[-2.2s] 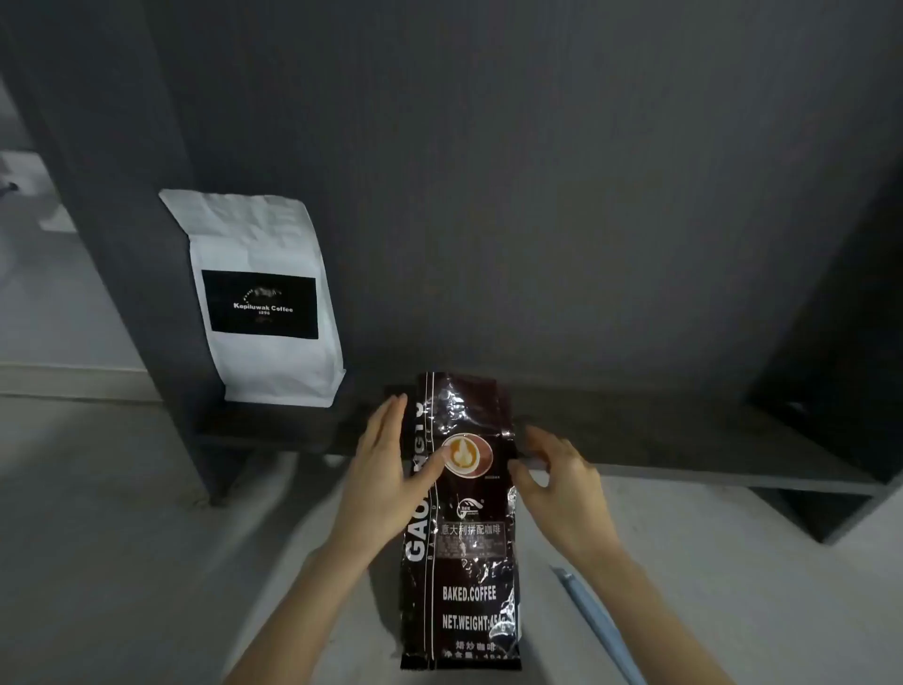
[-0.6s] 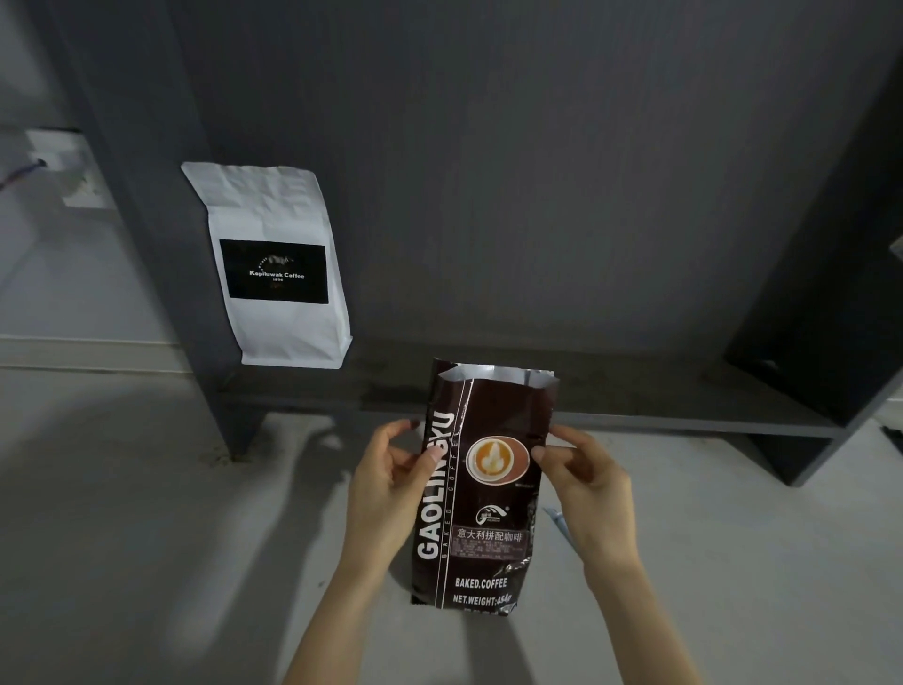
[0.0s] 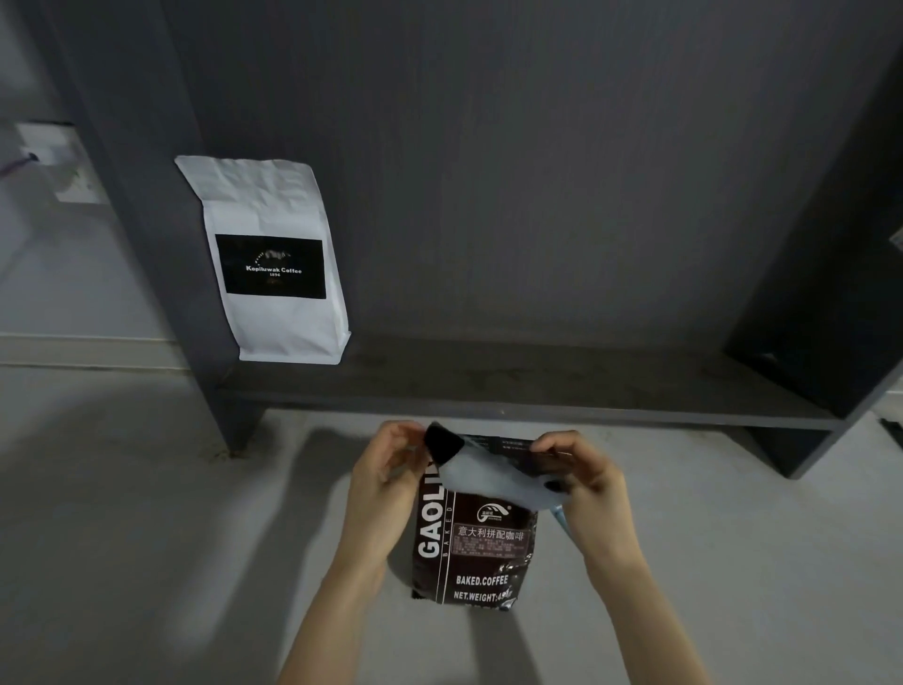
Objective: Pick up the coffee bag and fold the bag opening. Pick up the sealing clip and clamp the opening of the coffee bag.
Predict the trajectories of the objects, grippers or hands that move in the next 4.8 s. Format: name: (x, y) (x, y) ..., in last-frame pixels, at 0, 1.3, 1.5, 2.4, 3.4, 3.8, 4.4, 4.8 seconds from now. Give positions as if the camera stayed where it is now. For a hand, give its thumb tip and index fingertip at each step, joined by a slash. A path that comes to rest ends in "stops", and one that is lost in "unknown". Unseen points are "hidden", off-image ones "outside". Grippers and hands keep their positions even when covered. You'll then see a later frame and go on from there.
dark brown coffee bag: (477, 520) (479, 521) (484, 519) (486, 511) (487, 504) (489, 511) stops
light blue sealing clip: (563, 521) (563, 521) (563, 521) (563, 521) (605, 468) (554, 456) (517, 487) (513, 487)
left hand: (428, 450)/(438, 435) (453, 480)/(452, 464) (456, 476)/(448, 475) (455, 470)/(456, 456) (454, 469)/(434, 416) (452, 465)/(466, 454) (446, 442)/(474, 450) (439, 441)/(466, 450)
right hand: (559, 485)/(531, 460) (518, 489)/(522, 483) (522, 484)/(532, 489) (599, 541)/(600, 516) (611, 497)/(607, 469) (578, 486)/(566, 464) (533, 507)/(525, 473) (543, 502)/(526, 465)

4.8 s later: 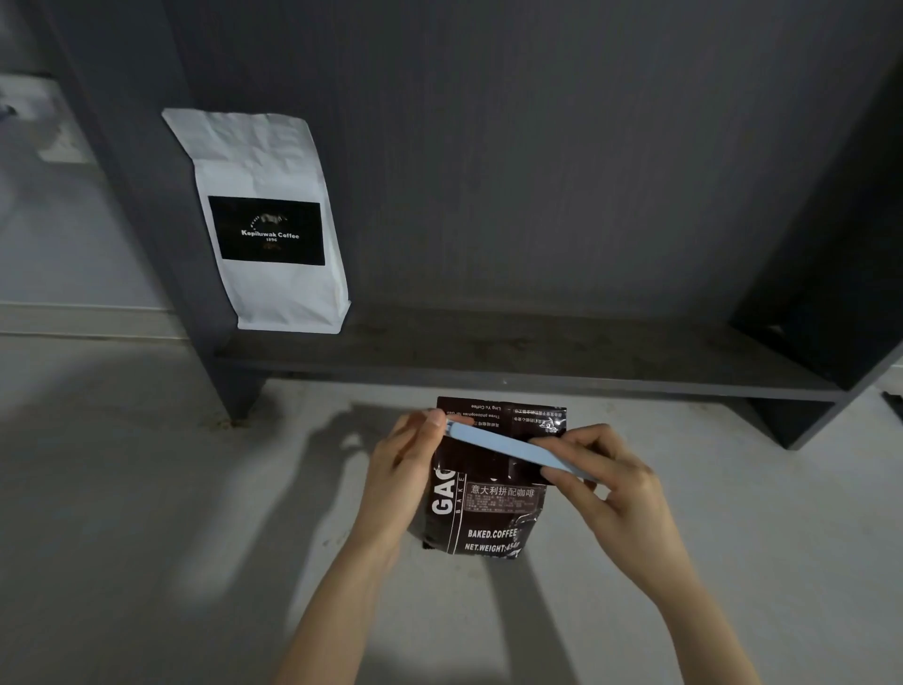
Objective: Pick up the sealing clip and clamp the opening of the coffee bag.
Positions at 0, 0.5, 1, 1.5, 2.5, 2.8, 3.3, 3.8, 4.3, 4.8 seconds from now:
light blue sealing clip: (519, 451) (515, 452) (538, 443) (584, 413) (494, 420) (488, 421) (488, 423) (492, 424) (487, 424) (479, 423)
left hand: (442, 409)/(469, 417) (432, 408)/(459, 419) (447, 416)/(456, 388) (452, 436)/(427, 378) (446, 443)/(415, 378) (444, 446)/(414, 382) (438, 436)/(420, 387) (441, 428)/(438, 398) stops
right hand: (546, 468)/(530, 433) (556, 480)/(537, 449) (597, 462)/(582, 448) (633, 438)/(624, 425) (541, 420)/(536, 397) (537, 423)/(533, 401) (539, 428)/(535, 406) (547, 433)/(543, 408) (540, 432)/(541, 409) (442, 411)/(447, 372)

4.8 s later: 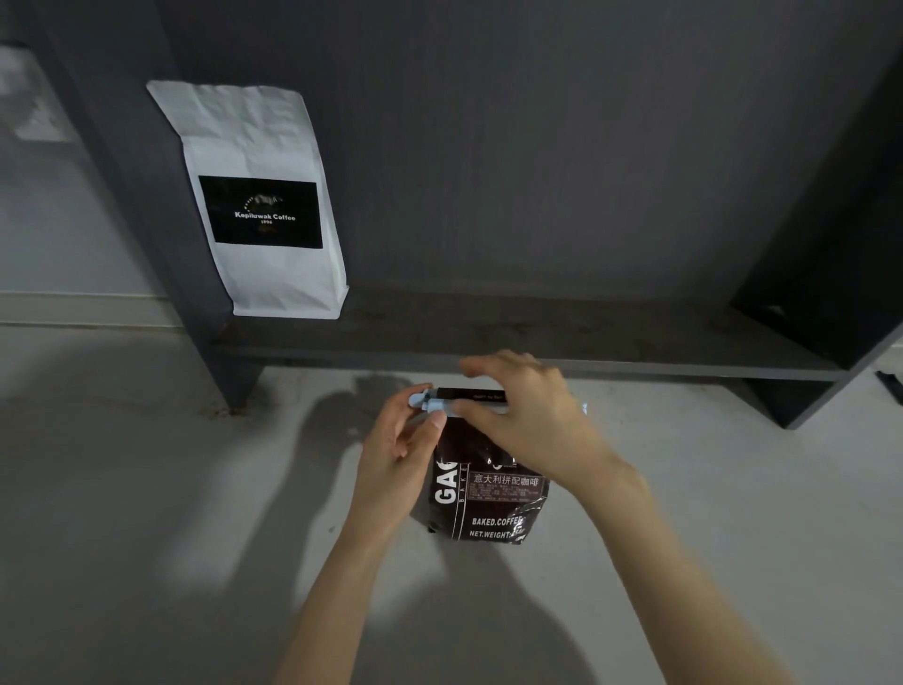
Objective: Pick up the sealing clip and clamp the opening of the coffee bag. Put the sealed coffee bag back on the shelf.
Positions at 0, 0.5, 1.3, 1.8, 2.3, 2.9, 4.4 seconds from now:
dark brown coffee bag: (490, 468) (487, 471) (487, 476) (493, 462) (488, 455) (480, 419) (398, 244)
light blue sealing clip: (487, 407) (487, 409) (493, 418) (493, 402) (489, 386) (479, 346) (391, 173)
left hand: (442, 411)/(443, 386) (440, 412)/(438, 392) (445, 416)/(443, 407) (448, 426)/(447, 386) (453, 480)/(435, 411) (443, 449)/(430, 395) (368, 272)/(350, 235)
right hand: (449, 396)/(453, 356) (440, 396)/(443, 382) (447, 397)/(451, 386) (506, 375)/(514, 325) (528, 477)/(536, 431) (523, 446)/(517, 400) (436, 267)/(451, 224)

